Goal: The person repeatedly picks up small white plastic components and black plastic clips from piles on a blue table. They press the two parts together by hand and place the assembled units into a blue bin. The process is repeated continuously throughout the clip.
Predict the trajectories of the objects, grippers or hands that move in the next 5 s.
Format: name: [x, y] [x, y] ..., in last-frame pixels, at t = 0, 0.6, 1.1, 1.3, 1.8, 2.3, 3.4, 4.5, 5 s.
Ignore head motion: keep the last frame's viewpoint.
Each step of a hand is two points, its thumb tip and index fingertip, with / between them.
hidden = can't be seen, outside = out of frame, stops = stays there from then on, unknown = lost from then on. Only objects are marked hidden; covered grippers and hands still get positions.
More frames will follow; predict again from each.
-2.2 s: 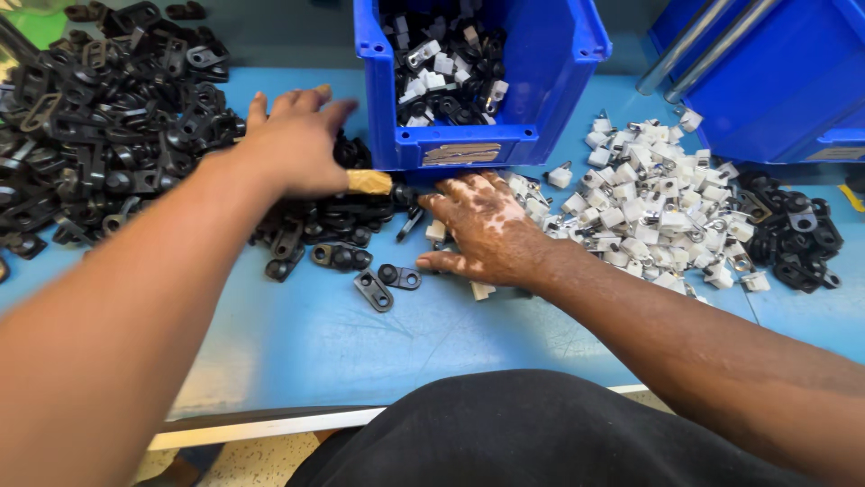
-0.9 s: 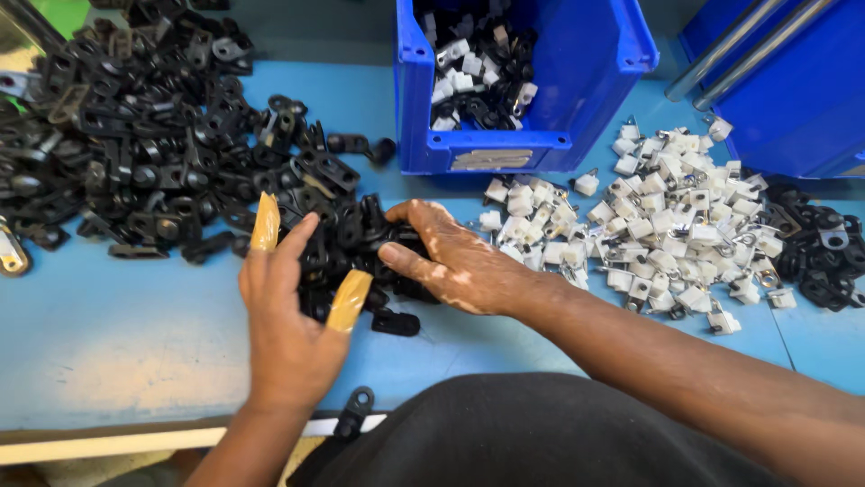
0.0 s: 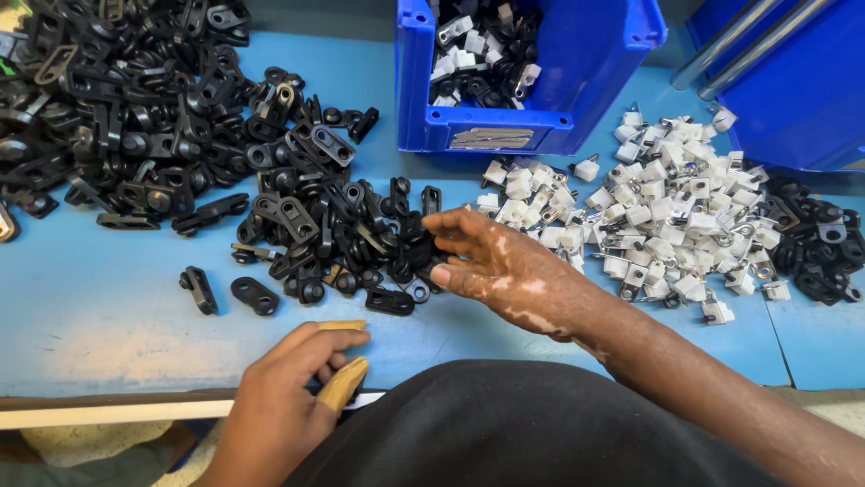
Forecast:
bunch of black plastic clips: [342, 239] [342, 239] [321, 232] [308, 239] [368, 250] [391, 219] stops
black plastic clip: hidden hidden hidden hidden hidden hidden hidden [549, 243] [552, 208]
white plastic component with metal bracket: hidden hidden hidden hidden hidden hidden hidden [588, 209] [618, 218]
left hand: [353, 377]/[358, 337] [215, 285]/[190, 233] [225, 211]/[182, 163] [231, 201]/[184, 157] [360, 222]/[339, 168] [404, 311]/[367, 229] [486, 200]/[491, 202] [509, 244]/[534, 199] [536, 213]/[558, 220]
right hand: [431, 276]/[425, 231] [444, 216]/[441, 180] [227, 116]/[264, 76] [241, 153]/[259, 122] [359, 193]/[359, 146] [571, 244]/[566, 221] [551, 314]/[530, 284] [590, 234]/[585, 185] [629, 237]/[635, 195]

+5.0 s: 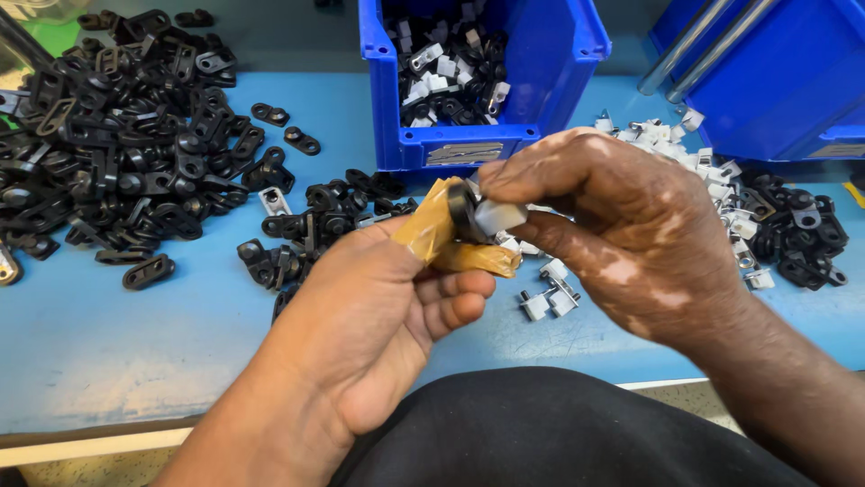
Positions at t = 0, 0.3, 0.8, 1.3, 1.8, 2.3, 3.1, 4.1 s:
black plastic clip: [464, 212] [497, 195] [490, 184] [515, 187] [522, 159] [528, 129] hidden hidden
white plastic component with metal bracket: [497, 215] [512, 138] [531, 134] [552, 133] [603, 136] [564, 145] [644, 188] hidden
left hand: [447, 218]/[472, 223] [472, 184]/[475, 136] [462, 179]/[474, 115] [476, 175]/[470, 143] [495, 153]/[492, 100] [542, 60]/[535, 17] [583, 221]/[558, 171] [471, 246]/[473, 227]
right hand: [512, 232]/[504, 194] [517, 165]/[516, 126] [511, 168]/[560, 87] [538, 161]/[579, 102] [545, 157]/[563, 140] [561, 170]/[580, 130] [614, 226]/[644, 170] [578, 231]/[563, 212]

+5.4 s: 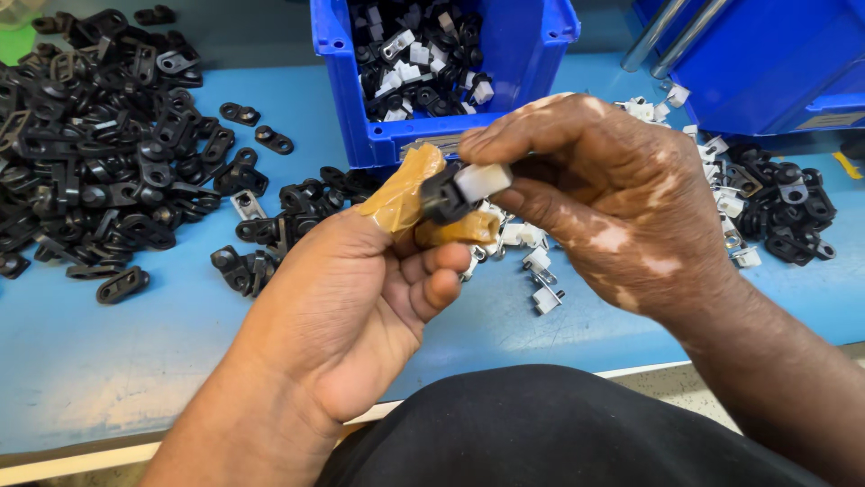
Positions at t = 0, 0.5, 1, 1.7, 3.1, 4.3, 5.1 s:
black plastic clip: [443, 195] [459, 141] [471, 163] hidden [527, 288] hidden hidden
white plastic component with metal bracket: [481, 181] [481, 109] [507, 134] [565, 100] [556, 286] hidden hidden
black plastic clip: hidden hidden hidden hidden hidden [384, 232] [442, 180]
white plastic component with metal bracket: hidden hidden hidden hidden hidden [537, 364] [481, 186]
left hand: [411, 196]/[446, 209] [445, 168]/[432, 86] [447, 158]/[439, 126] [431, 167]/[406, 58] [450, 205]/[429, 172] [348, 227]/[371, 217] [416, 195]/[455, 193]
right hand: [508, 201]/[499, 158] [486, 149]/[483, 101] [482, 160]/[524, 86] [513, 114]/[523, 107] [536, 301]/[512, 234] [525, 357]/[508, 346] [482, 198]/[479, 140]

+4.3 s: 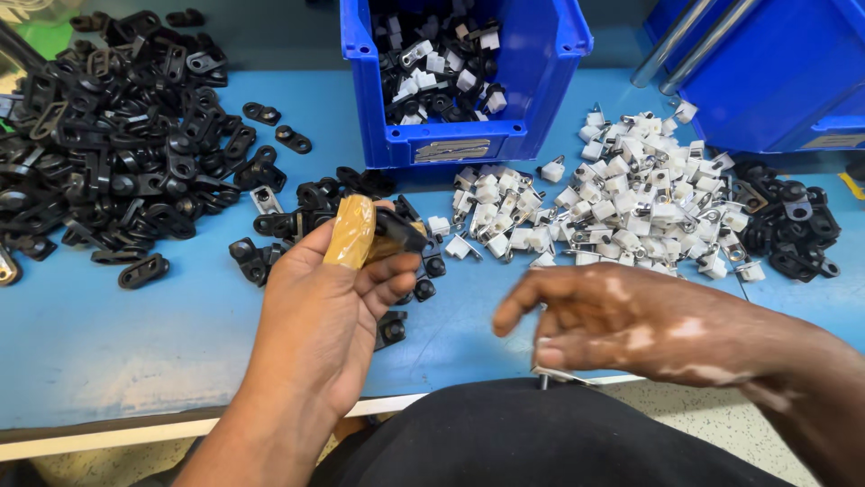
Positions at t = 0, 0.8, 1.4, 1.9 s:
black plastic clip: [399, 230] [462, 179] [467, 157] hidden
white plastic component with metal bracket: [549, 368] [508, 185] [501, 151] [512, 172]
left hand: [364, 223]/[386, 214] [436, 193]/[474, 192] [463, 216]/[466, 118] [462, 183]/[461, 152]
right hand: [537, 361]/[518, 349] [508, 197]/[509, 137] [516, 188]/[511, 138] [475, 221]/[522, 137]

